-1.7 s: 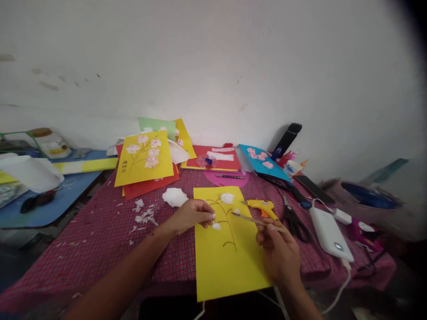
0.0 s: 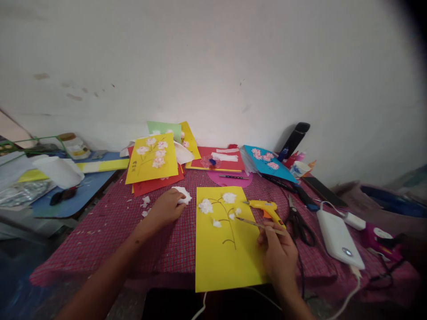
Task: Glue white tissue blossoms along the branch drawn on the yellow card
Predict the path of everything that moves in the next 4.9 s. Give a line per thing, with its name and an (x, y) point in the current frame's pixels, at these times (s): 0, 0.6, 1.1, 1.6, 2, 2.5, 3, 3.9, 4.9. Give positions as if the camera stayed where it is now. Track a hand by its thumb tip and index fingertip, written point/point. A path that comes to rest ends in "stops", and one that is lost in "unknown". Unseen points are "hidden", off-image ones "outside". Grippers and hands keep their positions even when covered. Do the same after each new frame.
slim pen-like stick: (262, 226) (256, 225) (253, 226) (255, 225) (254, 224) (250, 226) (248, 226) (248, 226) (245, 236)
small white tissue piece: hidden hidden hidden hidden hidden hidden hidden (177, 203) (219, 218)
left hand: (184, 203)/(186, 202) (176, 203)/(182, 200) (179, 202)/(182, 205) (184, 196)/(185, 201) (182, 195)/(185, 194) (177, 207)/(183, 199) (174, 210)/(180, 207) (177, 203)/(180, 205) (219, 216)/(218, 217)
right hand: (267, 226)/(266, 226) (261, 227)/(259, 224) (258, 230)/(257, 224) (259, 228)/(258, 223) (260, 228)/(258, 222) (258, 229)/(256, 225) (256, 229)/(255, 224) (256, 229)/(255, 224) (251, 245)/(248, 236)

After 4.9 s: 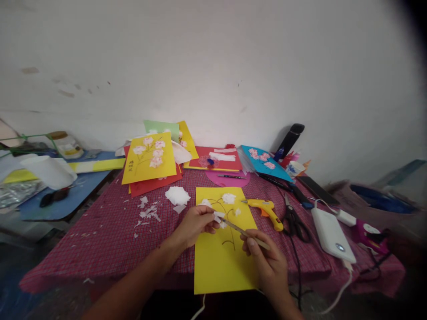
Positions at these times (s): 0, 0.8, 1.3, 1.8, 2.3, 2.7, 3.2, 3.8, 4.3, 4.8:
slim pen-like stick: (245, 234) (244, 230) (245, 230) (264, 229) (243, 229) (248, 226) (248, 228) (249, 235) (251, 240) (250, 246)
small white tissue piece: (218, 217) (215, 213) (213, 210) (213, 210) (216, 213) (220, 215) (221, 220) (223, 234) (226, 237) (227, 243)
left hand: (219, 215)/(218, 216) (215, 212)/(214, 212) (215, 210)/(213, 209) (213, 210)/(211, 210) (215, 212)/(214, 213) (218, 218)/(217, 215) (223, 223)/(220, 221) (226, 234)/(228, 237) (228, 238)/(230, 245) (228, 244)/(228, 250)
right hand: (251, 243)/(247, 234) (248, 236)/(246, 228) (252, 237)/(250, 229) (275, 238)/(273, 228) (248, 235)/(246, 227) (255, 231)/(253, 225) (256, 229)/(252, 228) (256, 234)/(254, 234) (256, 239)/(254, 241) (254, 246)/(254, 247)

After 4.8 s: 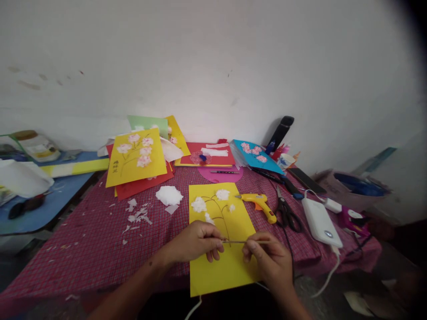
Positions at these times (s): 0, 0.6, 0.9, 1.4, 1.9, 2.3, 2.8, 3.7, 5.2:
slim pen-like stick: (246, 243) (247, 239) (251, 236) (256, 234) (262, 228) (258, 229) (261, 228) (233, 238) (235, 239)
small white tissue piece: (222, 242) (222, 240) (225, 237) (224, 237) (214, 222) (207, 220) stops
small white tissue piece: (171, 209) (171, 209) (171, 209) (171, 209) (171, 209) (171, 209) (170, 209) (204, 232) (205, 234)
left hand: (223, 243)/(224, 249) (221, 244)/(222, 246) (222, 244)/(223, 238) (224, 238)/(224, 238) (212, 225)/(219, 215) (164, 209)/(168, 207) (171, 209)/(170, 216) (204, 230)/(204, 232) (203, 238)/(205, 227)
right hand: (249, 242)/(249, 244) (254, 238)/(251, 238) (259, 234)/(256, 234) (264, 232)/(262, 232) (270, 227)/(268, 227) (266, 228)/(264, 227) (268, 228)/(266, 225) (242, 242)/(238, 236) (244, 242)/(240, 238)

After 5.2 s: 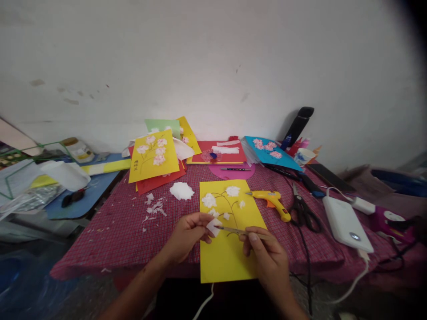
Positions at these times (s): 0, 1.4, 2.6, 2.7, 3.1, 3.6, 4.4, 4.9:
slim pen-like stick: (243, 233) (249, 241) (254, 238) (254, 238) (255, 238) (270, 225) (266, 226) (265, 227)
small white tissue piece: (214, 227) (226, 240) (226, 239) (226, 239) (224, 237) (223, 220) stops
left hand: (211, 230)/(213, 220) (224, 243)/(234, 237) (226, 241)/(234, 235) (225, 240)/(233, 234) (225, 241)/(229, 241) (219, 225)/(226, 214) (182, 198)/(187, 196) (181, 198)/(185, 197)
right hand: (252, 236)/(248, 232) (253, 242)/(252, 241) (255, 236)/(251, 237) (255, 236)/(252, 236) (256, 239)/(253, 238) (272, 224)/(271, 222) (268, 227)/(267, 225) (267, 227)/(267, 225)

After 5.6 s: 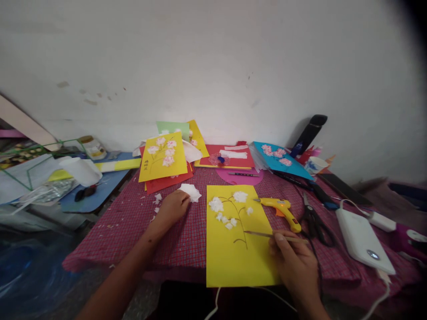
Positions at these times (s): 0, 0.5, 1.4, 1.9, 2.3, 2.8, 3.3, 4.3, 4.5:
slim pen-like stick: (274, 236) (278, 235) (262, 247) (270, 250) (272, 255) (273, 258) (268, 259) (269, 254) (269, 254)
small white tissue piece: hidden (198, 203) (230, 235) (235, 246) (237, 255) (240, 260) (239, 257) stops
left hand: (189, 199)/(188, 204) (197, 204)/(196, 210) (227, 238)/(230, 235) (237, 249)/(238, 244) (239, 257)/(244, 254) (242, 260)/(251, 261) (241, 266)/(251, 261) (241, 259)/(247, 258) (241, 260)/(246, 260)
right hand: (277, 237)/(275, 236) (280, 237)/(278, 233) (268, 250)/(265, 245) (272, 245)/(269, 242) (273, 253)/(271, 259) (272, 255)/(272, 263) (269, 261)/(269, 268) (268, 254)/(266, 255) (267, 254)/(265, 254)

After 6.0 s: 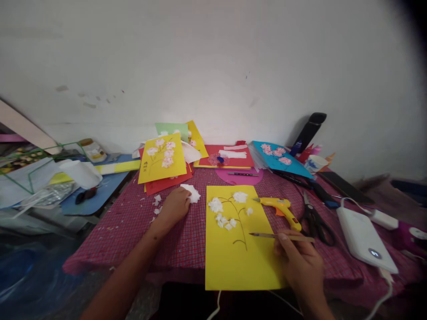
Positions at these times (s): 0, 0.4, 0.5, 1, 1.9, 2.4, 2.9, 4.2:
slim pen-like stick: (282, 236) (281, 237) (281, 237) (282, 236) (271, 248) (272, 245) (273, 247) (268, 255)
small white tissue piece: hidden hidden hidden (190, 193) (235, 230) (236, 235) (239, 240) (238, 247)
left hand: (189, 198)/(191, 199) (187, 201)/(189, 200) (187, 201)/(190, 200) (189, 194)/(190, 198) (236, 232)/(238, 232) (237, 243)/(240, 232) (239, 241)/(242, 238) (239, 246)/(245, 247)
right hand: (280, 236)/(281, 234) (280, 236)/(281, 234) (280, 236)/(281, 234) (281, 235)/(282, 234) (271, 251)/(266, 246) (274, 248)/(270, 243) (275, 248)/(273, 241) (267, 257)/(264, 252)

